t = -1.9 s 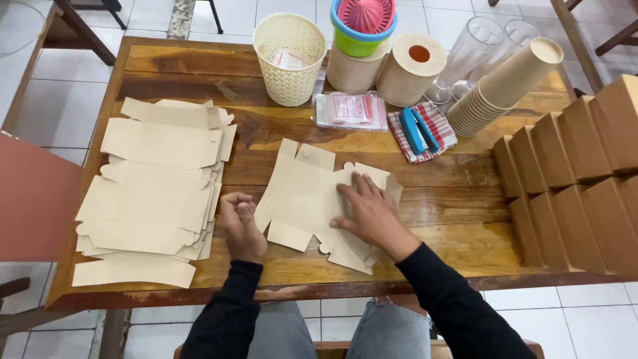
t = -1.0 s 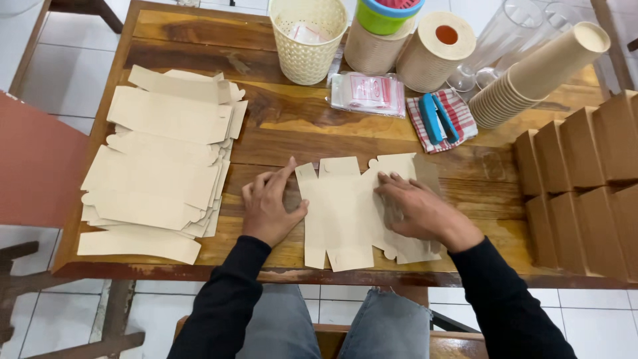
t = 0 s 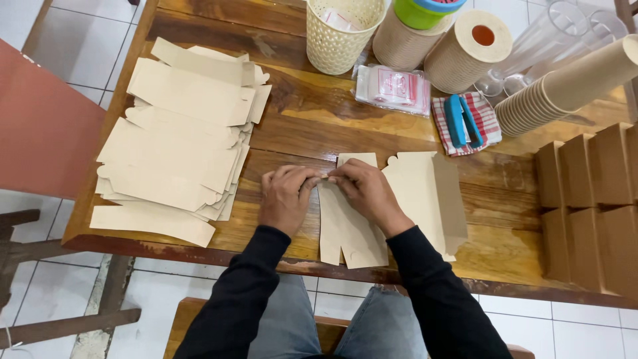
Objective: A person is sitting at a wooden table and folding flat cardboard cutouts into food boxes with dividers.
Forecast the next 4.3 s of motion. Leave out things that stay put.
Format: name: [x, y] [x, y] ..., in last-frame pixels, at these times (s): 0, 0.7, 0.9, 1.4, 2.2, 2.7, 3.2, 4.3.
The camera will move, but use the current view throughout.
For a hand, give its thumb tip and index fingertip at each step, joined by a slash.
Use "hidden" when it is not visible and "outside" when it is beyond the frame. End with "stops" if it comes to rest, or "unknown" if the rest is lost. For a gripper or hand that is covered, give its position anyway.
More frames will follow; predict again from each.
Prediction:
left hand: [320, 179]/[320, 178] [322, 187]/[316, 179] [322, 188]/[317, 183] [322, 188]/[316, 183] [319, 178]/[304, 171] [319, 176]/[306, 168] [328, 194]/[310, 151] [338, 213]/[340, 195]
right hand: [332, 179]/[330, 176] [329, 174]/[341, 174] [327, 175]/[340, 174] [327, 174]/[344, 171] [334, 173]/[350, 169] [345, 179]/[350, 169] [372, 236]/[385, 197] [365, 189]/[362, 150]

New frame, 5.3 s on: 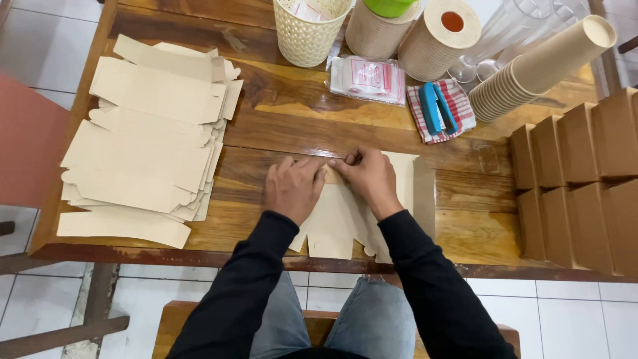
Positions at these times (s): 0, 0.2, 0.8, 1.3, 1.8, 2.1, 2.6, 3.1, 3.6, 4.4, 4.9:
left hand: [321, 174]/[324, 168] [323, 165]/[320, 165] [323, 163]/[311, 158] [320, 162]/[308, 155] [318, 161]/[306, 158] [290, 175]/[296, 128] [290, 175]/[301, 136] [325, 206]/[323, 197] [315, 210]/[332, 193] [358, 184]/[349, 179] [352, 171]/[340, 172]
right hand: [334, 164]/[347, 167] [335, 163]/[348, 165] [339, 163]/[354, 162] [356, 167]/[371, 166] [357, 167]/[371, 166] [365, 177]/[371, 160] [356, 174]/[359, 160] [376, 187]/[378, 151] [361, 189]/[364, 161] [362, 173]/[370, 173] [361, 173]/[373, 171]

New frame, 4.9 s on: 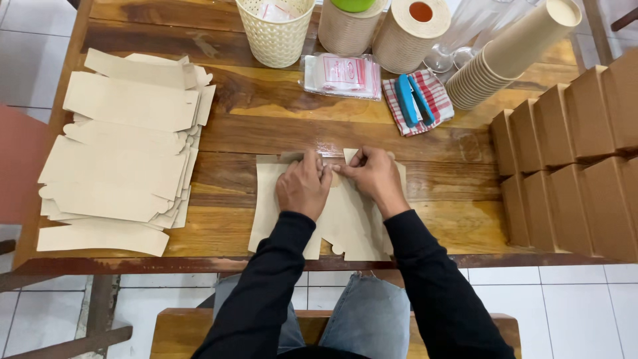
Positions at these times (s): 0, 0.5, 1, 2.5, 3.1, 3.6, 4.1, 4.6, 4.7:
flat cardboard box cutout: [329, 205] [328, 205] [328, 206] [328, 205] [299, 208] stops
left hand: [329, 169]/[316, 171] [330, 167]/[313, 166] [326, 167]/[312, 166] [321, 198]/[328, 191] [290, 202]/[299, 193] [317, 212]/[317, 188] [318, 213]/[326, 186] [328, 187]/[317, 187] [333, 183]/[318, 186]
right hand: [338, 170]/[350, 167] [343, 171]/[355, 167] [343, 173]/[356, 168] [345, 177]/[347, 163] [346, 192]/[343, 174] [347, 189]/[337, 155] [349, 208]/[339, 200] [340, 176]/[353, 173] [341, 177]/[353, 174]

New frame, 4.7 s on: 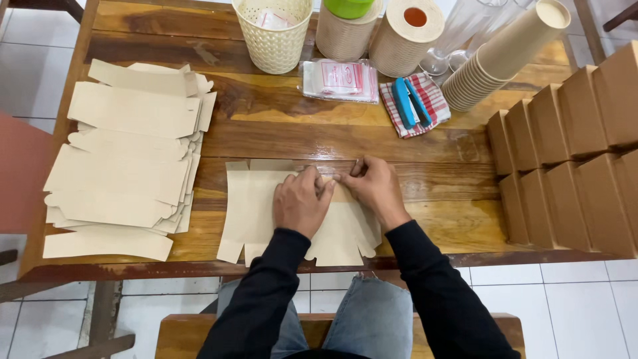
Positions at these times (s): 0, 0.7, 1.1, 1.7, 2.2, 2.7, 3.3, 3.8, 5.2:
flat cardboard box cutout: [301, 210] [300, 212] [301, 210] [300, 211] [300, 211] [300, 212] [286, 214] stops
left hand: [333, 186]/[318, 190] [327, 176]/[309, 176] [328, 176]/[308, 177] [323, 177]/[308, 180] [320, 208]/[310, 200] [319, 205]/[322, 182] [312, 213]/[315, 193] [320, 219]/[339, 191] [345, 182]/[327, 187]
right hand: [340, 180]/[353, 177] [339, 181]/[352, 179] [350, 179]/[362, 174] [353, 177]/[363, 173] [362, 187]/[364, 172] [357, 180]/[364, 172] [353, 195]/[361, 163] [360, 198]/[366, 189] [359, 180]/[369, 175]

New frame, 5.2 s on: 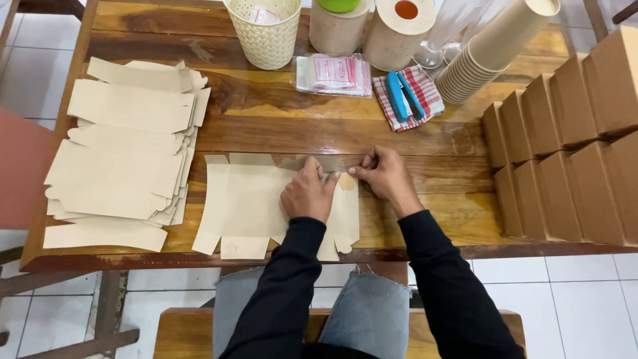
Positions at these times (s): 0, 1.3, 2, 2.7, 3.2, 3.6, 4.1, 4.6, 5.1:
flat cardboard box cutout: [279, 206] [280, 208] [278, 208] [278, 208] [290, 206] [321, 193] [328, 193] [335, 195] [335, 195]
left hand: [336, 175]/[319, 180] [322, 211]/[311, 167] [269, 191]/[258, 154] [245, 186]/[222, 137] [250, 209]/[223, 165] [311, 285]/[300, 236] [256, 194]/[247, 174] [275, 197]/[275, 185] [272, 195]/[272, 190]
right hand: [352, 173]/[362, 168] [356, 171]/[365, 161] [358, 171]/[364, 161] [356, 186]/[364, 170] [285, 238]/[303, 212] [298, 222]/[318, 186] [358, 224]/[325, 195] [346, 203]/[331, 186] [275, 180]/[287, 176]

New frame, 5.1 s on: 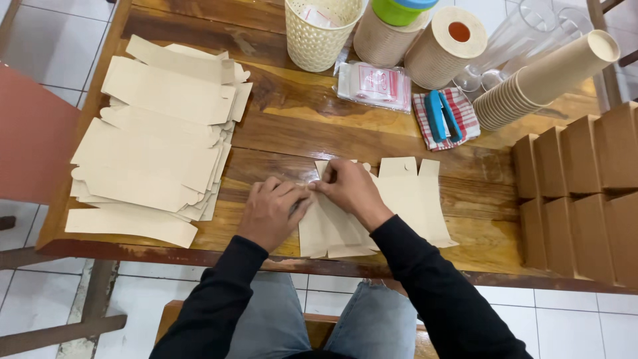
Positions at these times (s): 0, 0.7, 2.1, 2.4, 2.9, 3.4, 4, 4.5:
left hand: [309, 202]/[308, 197] [300, 184]/[286, 171] [300, 182]/[287, 175] [309, 203]/[294, 172] [293, 185]/[284, 180] [306, 206]/[299, 202] [320, 194]/[295, 188] [320, 183]/[283, 147]
right hand: [312, 186]/[324, 184] [312, 188]/[327, 185] [331, 194]/[334, 184] [359, 212]/[360, 191] [345, 208]/[357, 159] [347, 206]/[350, 175] [334, 186]/[350, 194] [332, 187]/[353, 190]

